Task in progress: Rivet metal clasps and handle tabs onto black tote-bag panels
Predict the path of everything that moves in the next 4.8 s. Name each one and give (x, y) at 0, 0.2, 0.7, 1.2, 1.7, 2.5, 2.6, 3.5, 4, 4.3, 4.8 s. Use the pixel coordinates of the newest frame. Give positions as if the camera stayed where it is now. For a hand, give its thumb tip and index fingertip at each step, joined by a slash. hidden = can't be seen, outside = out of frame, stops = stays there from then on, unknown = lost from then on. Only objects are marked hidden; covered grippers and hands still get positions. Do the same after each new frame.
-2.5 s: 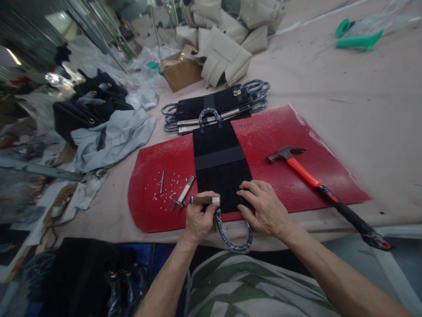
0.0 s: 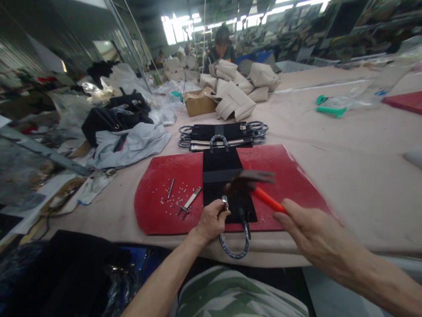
claw hammer with orange and black handle: (285, 212) (289, 204) (288, 206) (288, 206) (288, 206) (288, 206) (288, 206) (296, 203) (300, 217) (301, 209) (292, 208)
narrow flat steel punch: (226, 203) (221, 203) (220, 208) (213, 204) (214, 206) (224, 206) (225, 206) (231, 202) (231, 202) (231, 202) (232, 210)
right hand: (274, 211)/(283, 223) (278, 198)/(285, 211) (245, 210)/(243, 195) (242, 212)/(238, 196) (241, 212)/(238, 196) (242, 212)/(238, 196) (242, 212)/(238, 196) (287, 193)/(290, 210) (294, 214)/(299, 228) (291, 207)/(302, 225) (245, 214)/(240, 202)

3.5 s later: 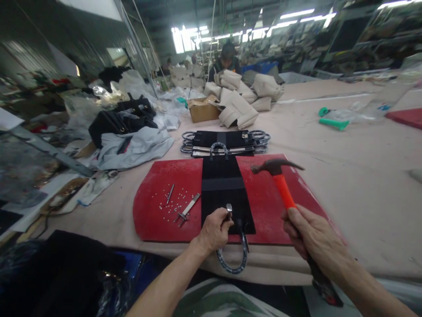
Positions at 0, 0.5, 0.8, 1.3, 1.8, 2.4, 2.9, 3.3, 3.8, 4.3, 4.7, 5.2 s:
claw hammer with orange and black handle: (295, 217) (298, 233) (300, 224) (292, 221) (292, 221) (292, 221) (292, 221) (292, 221) (292, 221) (292, 221) (291, 231) (271, 233)
narrow flat steel punch: (229, 210) (230, 210) (230, 211) (230, 219) (185, 191) (182, 194) stops
thin round steel punch: (170, 194) (170, 194) (170, 194) (170, 194) (170, 194) (170, 194) (171, 188) (185, 192) (218, 210) (224, 215) stops
left hand: (229, 221)/(231, 220) (228, 222)/(230, 221) (228, 221)/(231, 220) (230, 221)/(232, 222) (184, 198)/(181, 201) (185, 202)/(184, 204) (174, 189)/(169, 193) (189, 188)/(186, 191) (217, 208)/(217, 209) (224, 218)/(228, 219) stops
right hand: (286, 206)/(289, 224) (291, 229)/(297, 244) (291, 221)/(301, 240) (243, 224)/(239, 211) (241, 226)/(236, 213) (241, 225)/(237, 212) (241, 223)/(237, 211) (241, 224)/(236, 212) (240, 225)/(236, 212) (243, 225)/(240, 214) (284, 225)/(288, 227) (263, 227)/(269, 240)

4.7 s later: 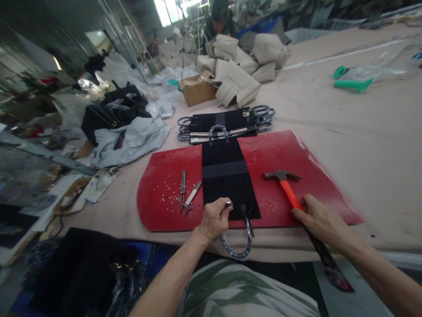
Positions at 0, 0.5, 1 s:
claw hammer with orange and black handle: (301, 215) (278, 225) (302, 215)
right hand: (294, 208)/(298, 210) (269, 218)/(277, 230) (285, 211)/(294, 225)

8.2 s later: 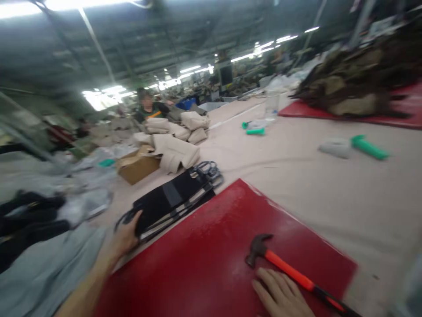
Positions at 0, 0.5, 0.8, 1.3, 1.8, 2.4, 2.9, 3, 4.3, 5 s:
stack of black tote panels with handles: (171, 201) (183, 209) (197, 219) (195, 253) (189, 257) stops
black tote panel with metal clasp: (171, 193) (182, 196) (193, 199) (188, 228) (189, 227) (190, 274) (173, 312) (187, 297) (188, 276) (188, 276)

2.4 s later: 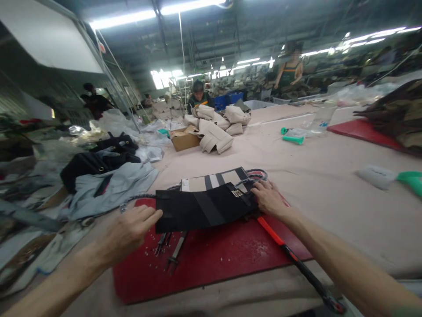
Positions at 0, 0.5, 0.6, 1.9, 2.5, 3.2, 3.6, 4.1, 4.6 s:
wide two-pronged steel punch: (177, 249) (177, 249) (177, 249) (177, 249) (177, 249) (177, 249) (179, 241) (163, 247) (165, 256)
black tote panel with metal clasp: (209, 208) (198, 215) (207, 213) (207, 209) stops
left hand: (143, 222)/(164, 216) (150, 181)/(157, 182) (165, 172)/(172, 170) (165, 231)/(166, 229) (152, 241)/(153, 243) (167, 234)/(164, 236) (179, 251)/(174, 252) (171, 249)/(169, 249) (174, 258)/(175, 253)
right hand: (260, 197)/(252, 192) (253, 263)/(248, 263) (242, 281)/(235, 275) (216, 258)/(214, 246) (216, 253)/(212, 242) stops

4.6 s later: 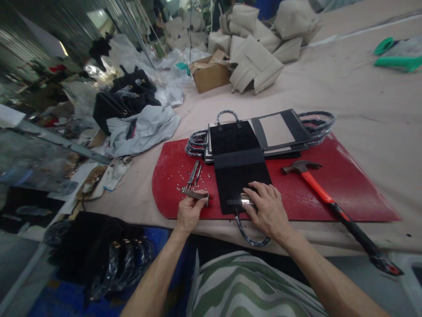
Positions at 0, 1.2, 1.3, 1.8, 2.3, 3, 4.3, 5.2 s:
claw hammer with orange and black handle: (330, 203) (330, 203) (330, 203) (330, 203) (330, 203) (330, 203) (331, 219) (323, 195)
wide two-pronged steel punch: (196, 195) (210, 196) (211, 196) (216, 198) (212, 195) (216, 196) (227, 193) (227, 193)
left hand: (206, 198)/(206, 194) (221, 198)/(220, 196) (221, 198)/(221, 196) (226, 199)/(225, 197) (223, 199)/(224, 196) (226, 200)/(226, 198) (230, 201)/(231, 197) (229, 201)/(232, 197)
right hand: (246, 202)/(244, 190) (246, 202)/(244, 190) (245, 202)/(244, 189) (246, 203)/(244, 190) (245, 202)/(244, 190) (245, 202)/(244, 190) (314, 206)/(320, 211) (307, 193)/(319, 208)

